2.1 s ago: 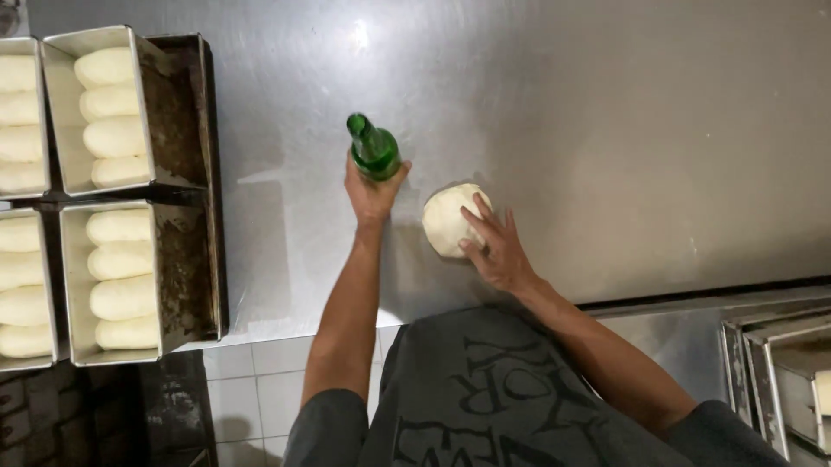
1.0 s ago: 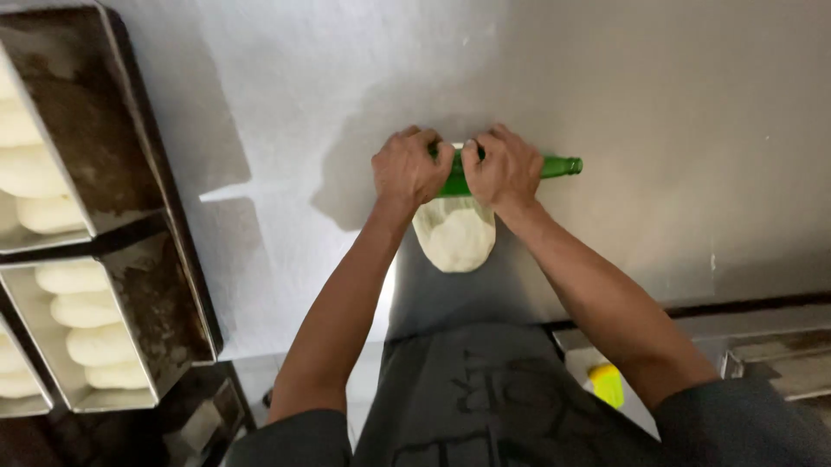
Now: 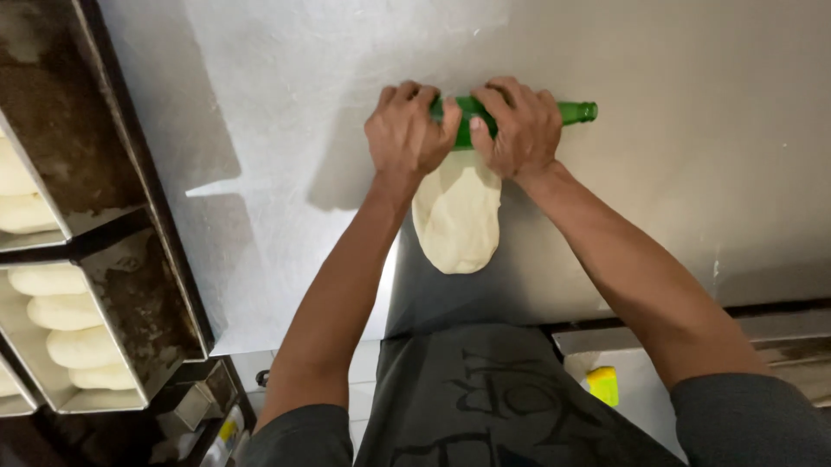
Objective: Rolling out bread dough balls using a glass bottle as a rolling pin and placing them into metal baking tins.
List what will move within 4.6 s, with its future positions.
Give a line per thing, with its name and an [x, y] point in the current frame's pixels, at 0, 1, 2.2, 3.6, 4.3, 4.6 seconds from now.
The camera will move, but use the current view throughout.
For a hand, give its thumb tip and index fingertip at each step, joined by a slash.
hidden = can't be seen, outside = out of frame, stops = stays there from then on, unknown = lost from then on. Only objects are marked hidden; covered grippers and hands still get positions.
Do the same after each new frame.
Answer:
green glass bottle: [486, 119] [487, 320] [539, 170] [457, 219] [431, 105] [453, 180]
piece of bread dough: [457, 205] [452, 199] [473, 209] [458, 182] [453, 196] [455, 201]
left hand: [447, 99]/[435, 96] [472, 263]/[446, 225] [494, 190]/[481, 150] [448, 236]/[426, 197] [420, 110]/[392, 80] [422, 109]/[399, 101]
right hand: [472, 119]/[477, 94] [478, 280]/[485, 244] [511, 186]/[517, 162] [466, 216]/[457, 177] [445, 96]/[438, 83] [454, 136]/[463, 134]

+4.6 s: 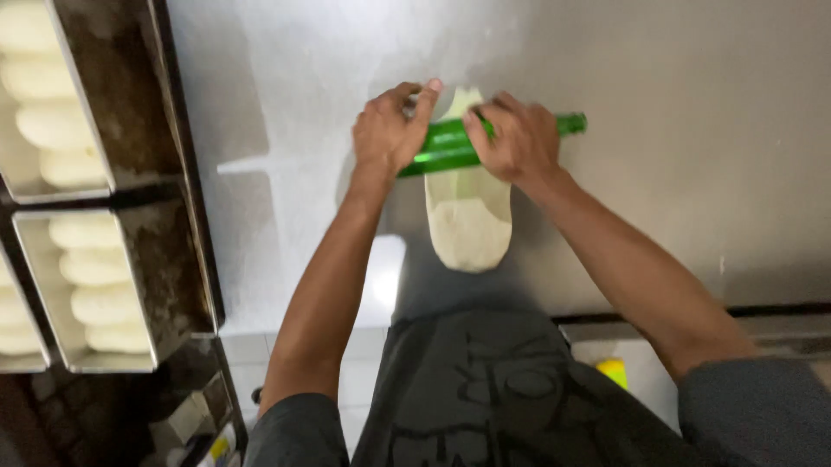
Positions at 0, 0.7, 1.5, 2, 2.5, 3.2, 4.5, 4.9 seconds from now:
green glass bottle: [478, 139] [512, 342] [769, 291] stops
piece of bread dough: [469, 185] [477, 191] [482, 195] [476, 189] [479, 188] [477, 179] [478, 128] [480, 128]
left hand: [443, 96]/[420, 92] [474, 331]/[463, 285] [495, 307]/[498, 261] [475, 287]/[481, 262] [485, 290]/[484, 255] [480, 237]/[478, 209] [473, 126]/[471, 113] [464, 123]/[462, 107]
right hand: [470, 123]/[478, 123] [503, 329]/[488, 281] [673, 241]/[767, 251] [497, 290]/[500, 260] [493, 269]/[493, 240] [492, 232]/[497, 199] [503, 117]/[496, 102] [509, 115]/[504, 98]

